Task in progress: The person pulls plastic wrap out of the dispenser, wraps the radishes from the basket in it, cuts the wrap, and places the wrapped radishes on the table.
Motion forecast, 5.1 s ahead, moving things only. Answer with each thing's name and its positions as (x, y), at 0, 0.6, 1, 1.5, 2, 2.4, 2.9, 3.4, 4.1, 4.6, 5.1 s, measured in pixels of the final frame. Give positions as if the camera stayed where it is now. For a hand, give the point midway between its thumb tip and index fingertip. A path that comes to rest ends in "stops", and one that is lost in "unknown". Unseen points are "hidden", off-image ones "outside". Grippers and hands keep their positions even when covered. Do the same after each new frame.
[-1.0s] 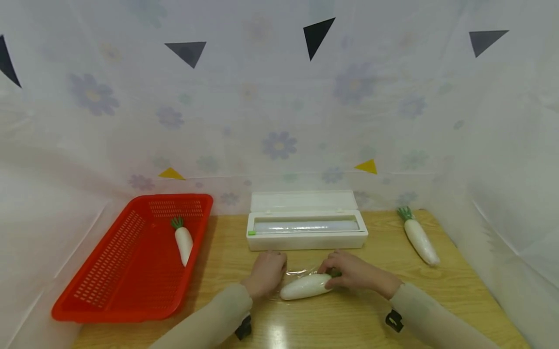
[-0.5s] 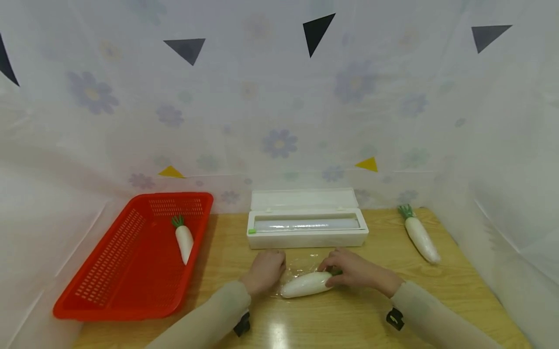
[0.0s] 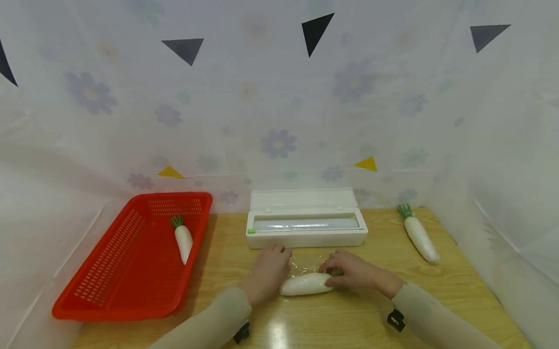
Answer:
clear plastic wrap sheet: (303, 271) (303, 273) (308, 275) (311, 275) (310, 279) (309, 281) (309, 277) (308, 275) (308, 285) (306, 278) (307, 275)
left hand: (294, 263) (313, 277) (310, 273) (310, 280) (309, 284) (309, 283) (306, 279) (304, 275) (303, 286) (299, 276) (296, 273)

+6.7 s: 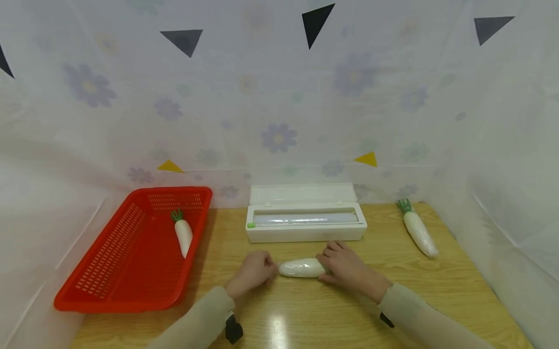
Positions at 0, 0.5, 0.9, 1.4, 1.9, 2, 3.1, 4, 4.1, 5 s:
left hand: (277, 270) (284, 262) (292, 262) (300, 266) (297, 267) (295, 267) (284, 268) stops
right hand: (322, 269) (321, 269) (321, 269) (321, 268) (334, 266) (340, 267) (341, 264) (341, 262) (341, 262) (315, 266)

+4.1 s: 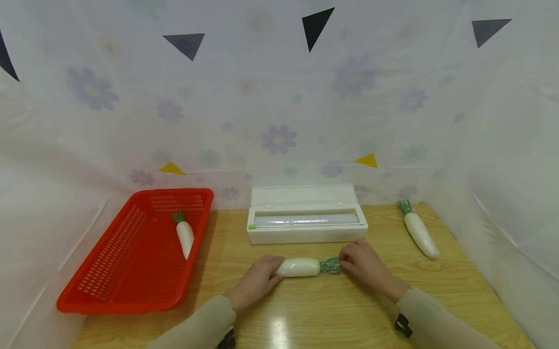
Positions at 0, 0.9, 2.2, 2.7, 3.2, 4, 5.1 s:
white radish with green top: (302, 268) (300, 264) (301, 276) (306, 284) (300, 284) (304, 285) (389, 278)
clear plastic wrap sheet: (303, 268) (300, 264) (301, 276) (306, 284) (300, 284) (304, 285) (389, 278)
left hand: (286, 268) (285, 265) (293, 294) (304, 310) (302, 299) (306, 297) (273, 275)
right hand: (342, 263) (316, 267) (343, 242) (322, 278) (310, 279) (307, 281) (390, 274)

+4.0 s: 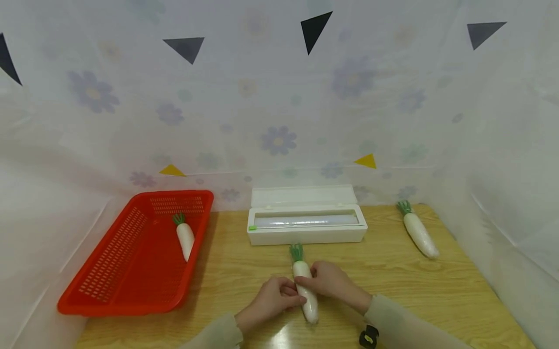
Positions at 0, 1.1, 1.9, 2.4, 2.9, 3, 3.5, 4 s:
white radish with green top: (304, 285) (388, 278) (396, 231) (393, 228) stops
clear plastic wrap sheet: (304, 285) (388, 278) (396, 231) (393, 228) stops
left hand: (306, 298) (273, 276) (265, 277) (265, 276) (265, 275) (265, 275) (269, 262) (267, 227)
right hand: (307, 282) (389, 274) (397, 232) (394, 230) (393, 230) (393, 228) (385, 213) (355, 222)

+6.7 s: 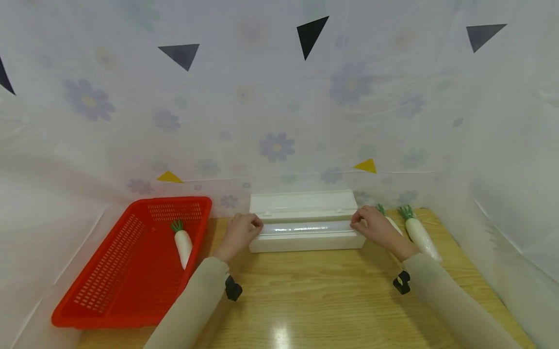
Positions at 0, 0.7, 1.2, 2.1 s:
clear plastic wrap sheet: (307, 228) (306, 223) (306, 218) (306, 210)
left hand: (265, 228) (261, 219) (258, 211) (252, 197)
right hand: (354, 226) (356, 218) (360, 210) (368, 191)

